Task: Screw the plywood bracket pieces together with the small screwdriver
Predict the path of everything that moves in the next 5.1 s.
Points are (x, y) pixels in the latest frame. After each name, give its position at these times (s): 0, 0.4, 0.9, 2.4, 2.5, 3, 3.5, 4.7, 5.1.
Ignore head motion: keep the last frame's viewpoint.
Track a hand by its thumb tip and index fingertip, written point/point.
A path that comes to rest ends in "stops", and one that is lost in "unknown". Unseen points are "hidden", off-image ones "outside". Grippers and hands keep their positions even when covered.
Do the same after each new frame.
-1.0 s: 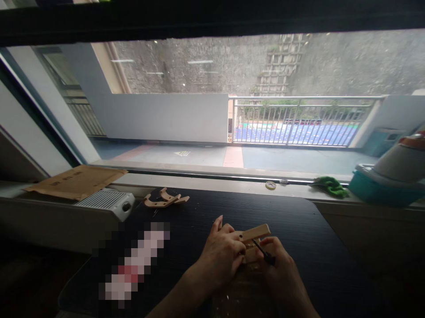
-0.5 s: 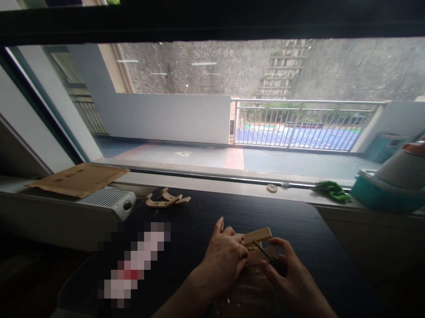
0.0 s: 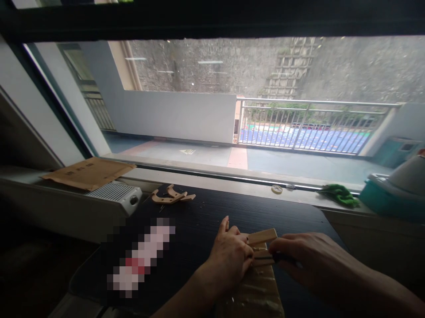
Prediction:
small black screwdriver: (277, 258) (261, 252) (261, 249) (256, 248) hidden hidden hidden hidden (256, 247)
left hand: (255, 259)/(251, 264) (254, 260)/(255, 261) (254, 260)/(254, 262) (252, 256)/(252, 261) (251, 256)/(254, 256) (251, 254)/(253, 256) (252, 254)/(256, 254) (250, 255)/(254, 258) (252, 256)/(253, 260)
right hand: (283, 259)/(278, 270) (267, 254)/(258, 267) (270, 252)/(266, 265) (266, 246)/(263, 256) (263, 245)/(260, 254) (258, 253)/(259, 261) (262, 251)/(260, 259) (267, 251)/(263, 256) (266, 247)/(264, 254)

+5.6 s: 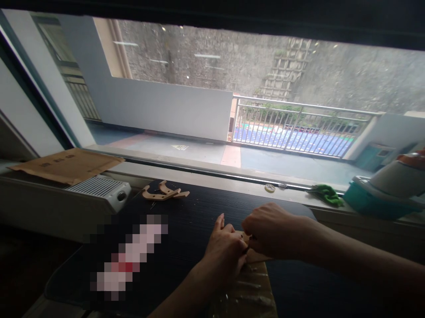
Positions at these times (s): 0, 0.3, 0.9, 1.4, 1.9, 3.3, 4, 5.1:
left hand: (246, 255)/(245, 261) (246, 254)/(246, 261) (245, 253)/(247, 256) (246, 253)/(250, 254) (247, 254)/(247, 260) (246, 253)/(247, 253) (245, 252)/(244, 252) (246, 255)/(247, 258)
right hand: (258, 242)/(260, 245) (260, 237)/(259, 247) (259, 242)/(258, 250) (261, 238)/(255, 254) (259, 241)/(256, 251) (258, 254)/(254, 253) (246, 258)/(252, 252) (258, 245)/(257, 248)

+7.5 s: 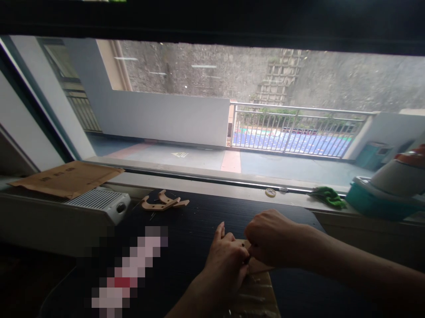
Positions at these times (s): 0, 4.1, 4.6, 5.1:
small black screwdriver: (249, 259) (254, 236) (254, 236) (255, 245)
right hand: (257, 248)/(261, 252) (251, 235)/(253, 232) (251, 236)/(253, 232) (260, 247)/(253, 242)

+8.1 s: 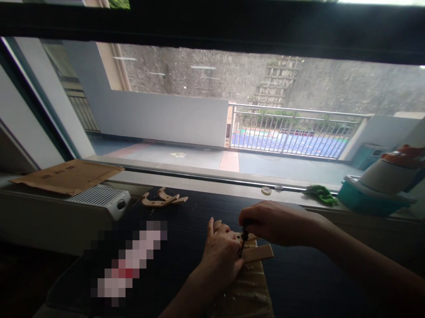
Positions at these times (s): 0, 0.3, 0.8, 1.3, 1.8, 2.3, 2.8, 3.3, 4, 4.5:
right hand: (251, 228)/(246, 233) (249, 230)/(246, 233) (247, 235)/(244, 237) (251, 232)/(248, 240) (252, 231)/(247, 235) (248, 231)/(245, 232) (250, 228)/(248, 238) (258, 232)/(254, 239) (248, 233)/(248, 238) (248, 236)/(245, 238)

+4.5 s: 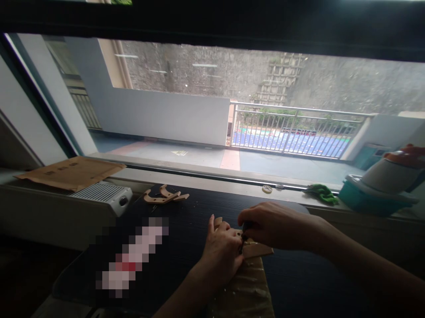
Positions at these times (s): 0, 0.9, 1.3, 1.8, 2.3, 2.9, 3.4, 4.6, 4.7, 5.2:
left hand: (244, 256)/(243, 253) (245, 256)/(241, 256) (244, 256)/(242, 256) (243, 256)/(241, 254) (191, 252)/(190, 229) (195, 259)/(197, 236) (243, 260)/(242, 254) (239, 254)/(240, 256) stops
right hand: (249, 233)/(246, 234) (249, 229)/(248, 234) (253, 232)/(245, 233) (249, 227)/(251, 233) (249, 230)/(255, 237) (250, 230)/(257, 237) (247, 231)/(255, 237) (247, 231)/(255, 237) (247, 229)/(255, 236) (249, 231)/(251, 237)

